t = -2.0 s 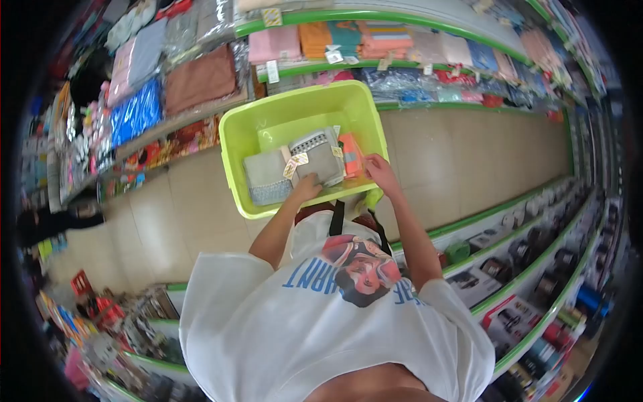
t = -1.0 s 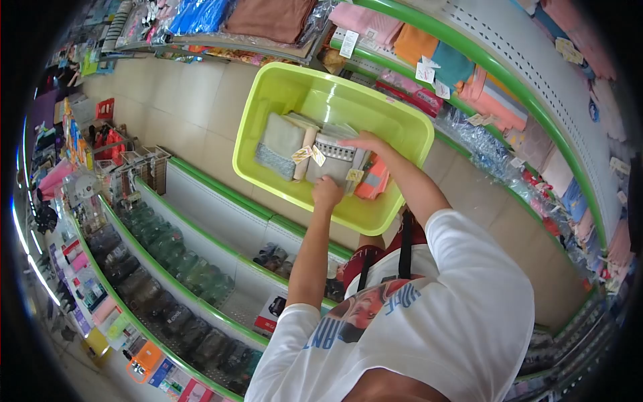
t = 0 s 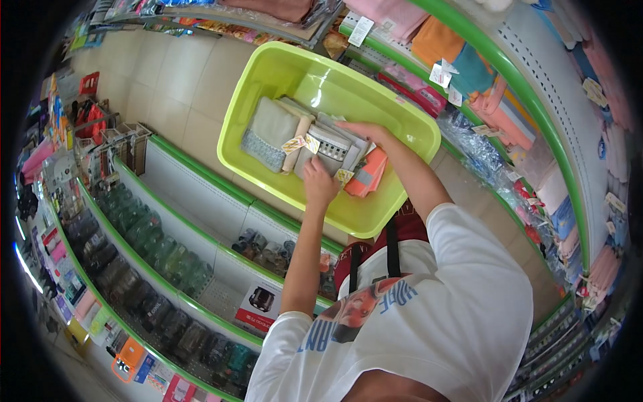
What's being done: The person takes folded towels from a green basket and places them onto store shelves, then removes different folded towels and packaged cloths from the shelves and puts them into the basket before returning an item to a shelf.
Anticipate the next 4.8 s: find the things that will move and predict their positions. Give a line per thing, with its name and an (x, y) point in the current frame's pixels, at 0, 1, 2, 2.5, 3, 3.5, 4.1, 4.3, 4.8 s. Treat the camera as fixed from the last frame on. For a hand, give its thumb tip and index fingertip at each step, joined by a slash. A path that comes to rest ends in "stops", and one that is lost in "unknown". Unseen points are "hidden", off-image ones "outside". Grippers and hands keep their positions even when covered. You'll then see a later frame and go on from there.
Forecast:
stack of gray, blue and pink striped towels: (332, 151) (335, 164) (344, 178) (342, 178) (410, 259) (469, 266) (485, 266) (488, 267) (554, 275)
gray-green towel bundle with blue patterned band: (273, 134) (273, 134) (299, 122) (289, 118) (311, 137) (318, 144) stops
left hand: (336, 175)/(316, 158) (336, 178)/(318, 159) (308, 163)/(304, 147) (292, 149)/(291, 138) (322, 183)/(306, 160) (432, 283)/(442, 259) (478, 282)/(474, 258) (473, 273)/(473, 253) (534, 325)/(543, 270)
right hand: (337, 126)/(342, 135) (316, 158)/(333, 153) (349, 174)/(365, 149) (353, 177)/(372, 154) (440, 285)/(445, 250) (489, 270)/(477, 256) (503, 266)/(493, 252) (510, 274)/(499, 258) (566, 277)/(560, 260)

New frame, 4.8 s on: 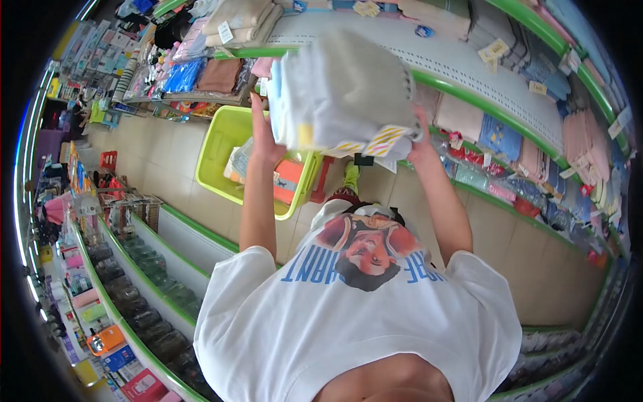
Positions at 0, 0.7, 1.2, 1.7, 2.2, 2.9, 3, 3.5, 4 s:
stack of gray, blue and pink striped towels: (344, 95) (328, 50) (305, 12) (292, 10) (303, 5) (307, 4) (311, 5) (300, 7) (296, 9)
left hand: (258, 94)/(299, 91) (267, 61)/(291, 60) (244, 9)/(272, 1) (247, 21)/(258, 21) (283, 24)/outside (291, 18)/outside (299, 19)/outside outside outside
right hand: (409, 104)/(384, 99) (372, 53)/(351, 50) (356, 2)/(343, 8) outside/(324, 0) (341, 16)/(329, 19) (326, 8)/(320, 11) (327, 8)/(322, 10) (317, 15)/(331, 11) outside

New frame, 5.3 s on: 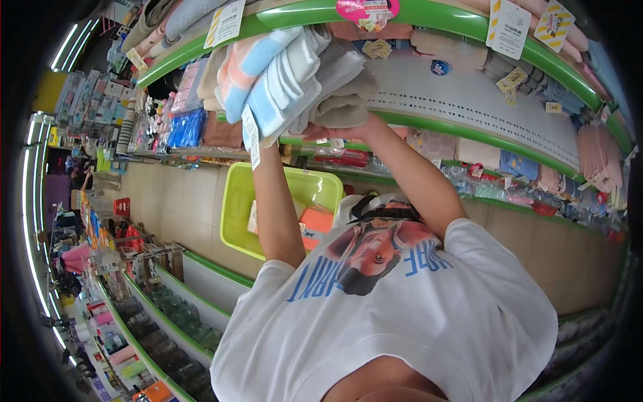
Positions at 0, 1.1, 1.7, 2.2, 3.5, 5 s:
stack of gray, blue and pink striped towels: (291, 82) (304, 77) (298, 76) (311, 67) (307, 67) (289, 69)
left hand: (245, 87)/(261, 73) (271, 104)/(278, 112) (281, 109)/(274, 106) (292, 93)/(269, 61) (312, 92)/(298, 47) (335, 180)/(318, 164)
right hand: (333, 81)/(300, 100) (295, 73)/(292, 56) (281, 93)/(281, 73) (312, 53)/(332, 44) (332, 59)/(348, 65) (315, 88)/(309, 73)

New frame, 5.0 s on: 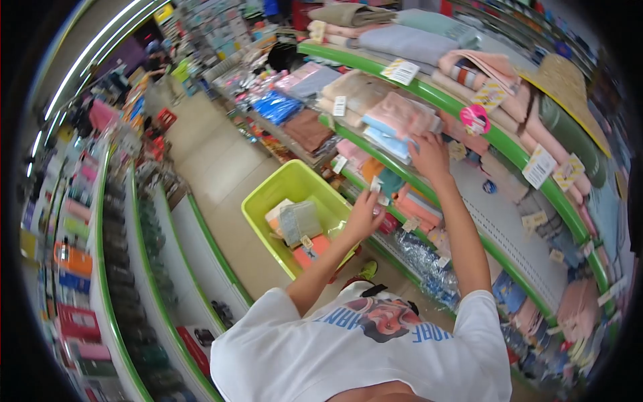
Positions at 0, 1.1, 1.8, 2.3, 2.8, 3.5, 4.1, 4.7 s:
gray-green towel bundle with blue patterned band: (299, 221) (299, 221) (295, 229) (293, 230) (360, 290) (463, 180) (452, 173) (447, 172)
left hand: (383, 213)/(380, 194) (258, 298)/(262, 299) (273, 349)/(277, 352) (231, 248)/(231, 244) (335, 276)/(342, 270) (457, 190)/(448, 183) (411, 153)/(416, 120) (357, 259)/(358, 256)
right hand: (412, 147)/(414, 136) (301, 249)/(304, 245) (289, 226)/(282, 218) (281, 221)/(286, 212) (371, 288)/(374, 284) (500, 187)/(499, 184) (468, 168)/(481, 165) (436, 161)/(443, 146)

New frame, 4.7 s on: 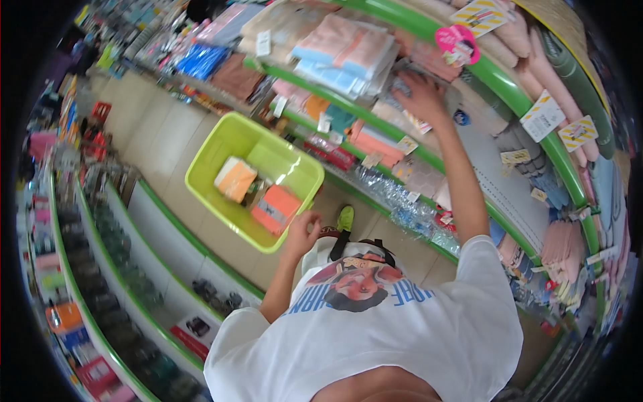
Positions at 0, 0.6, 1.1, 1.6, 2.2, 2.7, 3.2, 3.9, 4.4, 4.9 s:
towel stack with orange SPORT towel: (235, 179) (235, 179) (235, 179) (238, 178) (238, 178) (236, 180) (232, 179) (278, 243) (359, 293) (430, 245)
left hand: (317, 221)/(316, 217) (291, 308)/(292, 309) (209, 229)/(211, 228) (224, 175)/(219, 165) (223, 173)/(222, 164) (224, 178)/(224, 169) (209, 171)/(210, 165) (238, 219)/(251, 206) (355, 299)/(347, 266) (422, 223)/(420, 211)
right hand: (395, 93)/(402, 73) (354, 212)/(355, 211) (296, 216)/(299, 222) (231, 178)/(243, 178) (234, 174)/(252, 181) (230, 173)/(249, 174) (229, 172)/(239, 169) (296, 249)/(293, 243) (384, 300)/(372, 288) (454, 273)/(451, 255)

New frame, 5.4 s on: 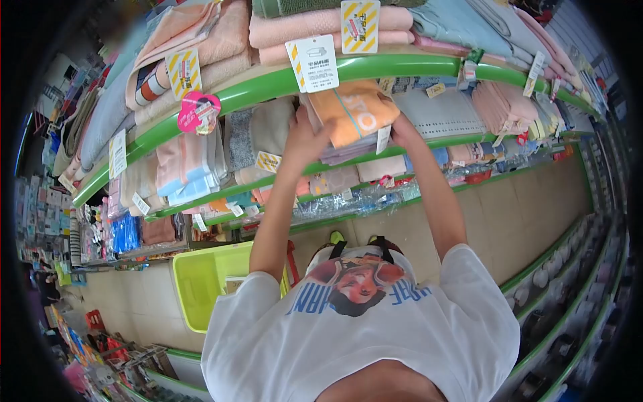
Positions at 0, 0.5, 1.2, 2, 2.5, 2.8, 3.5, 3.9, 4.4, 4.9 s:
towel stack with orange SPORT towel: (350, 119) (348, 118) (337, 120) (332, 120) (332, 120) (332, 120) (332, 120) hidden hidden hidden
coral towel stack with gray band: (264, 293) (264, 293) (264, 293) (264, 293) (264, 293) (267, 296) (283, 289) (282, 291) stops
left hand: (333, 124)/(305, 105) (331, 137)/(339, 107) (326, 193)/(307, 178) (370, 346)/(371, 343) (306, 374)/(303, 367) (252, 359)/(249, 355) (253, 300)/(247, 296) stops
right hand: (381, 96)/(368, 100) (370, 91)/(368, 86) (365, 99)/(353, 97) (312, 291)/(313, 291) (268, 303)/(266, 301) (254, 303)/(255, 297) (265, 289)/(285, 283) (252, 283)/(262, 265) (260, 292)/(268, 283) (250, 293)/(259, 288)

